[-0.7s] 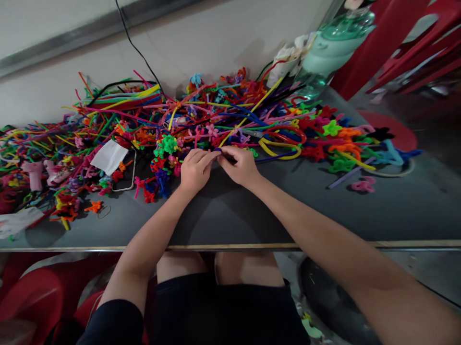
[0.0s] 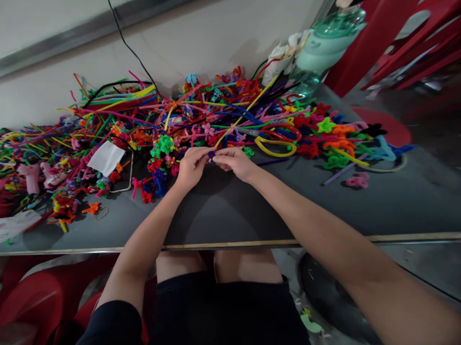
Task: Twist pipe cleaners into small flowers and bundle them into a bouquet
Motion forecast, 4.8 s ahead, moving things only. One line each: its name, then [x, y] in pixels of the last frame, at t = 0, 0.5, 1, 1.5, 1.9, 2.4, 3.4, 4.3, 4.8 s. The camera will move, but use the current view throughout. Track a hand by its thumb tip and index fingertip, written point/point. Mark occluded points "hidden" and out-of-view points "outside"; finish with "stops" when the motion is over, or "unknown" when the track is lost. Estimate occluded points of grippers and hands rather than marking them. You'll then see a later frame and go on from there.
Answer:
dark purple pipe cleaner: [212, 156] [214, 159] [213, 162] [214, 164] [214, 161] [210, 161] [211, 166] [214, 157] [214, 169]
left hand: [207, 154]/[214, 149] [209, 156]/[211, 157] [207, 158]/[215, 157] [205, 162]/[215, 157] [204, 162]/[212, 156] [204, 161]/[201, 166] [206, 165]/[204, 169] [209, 159]/[212, 157] [212, 171]/[208, 176]
right hand: [211, 159]/[214, 163] [212, 160]/[213, 167] [213, 166]/[211, 171] [213, 170]/[209, 173] [211, 164]/[212, 169] [210, 163]/[208, 166] [209, 168]/[209, 173] [213, 159]/[213, 166] [211, 174]/[216, 178]

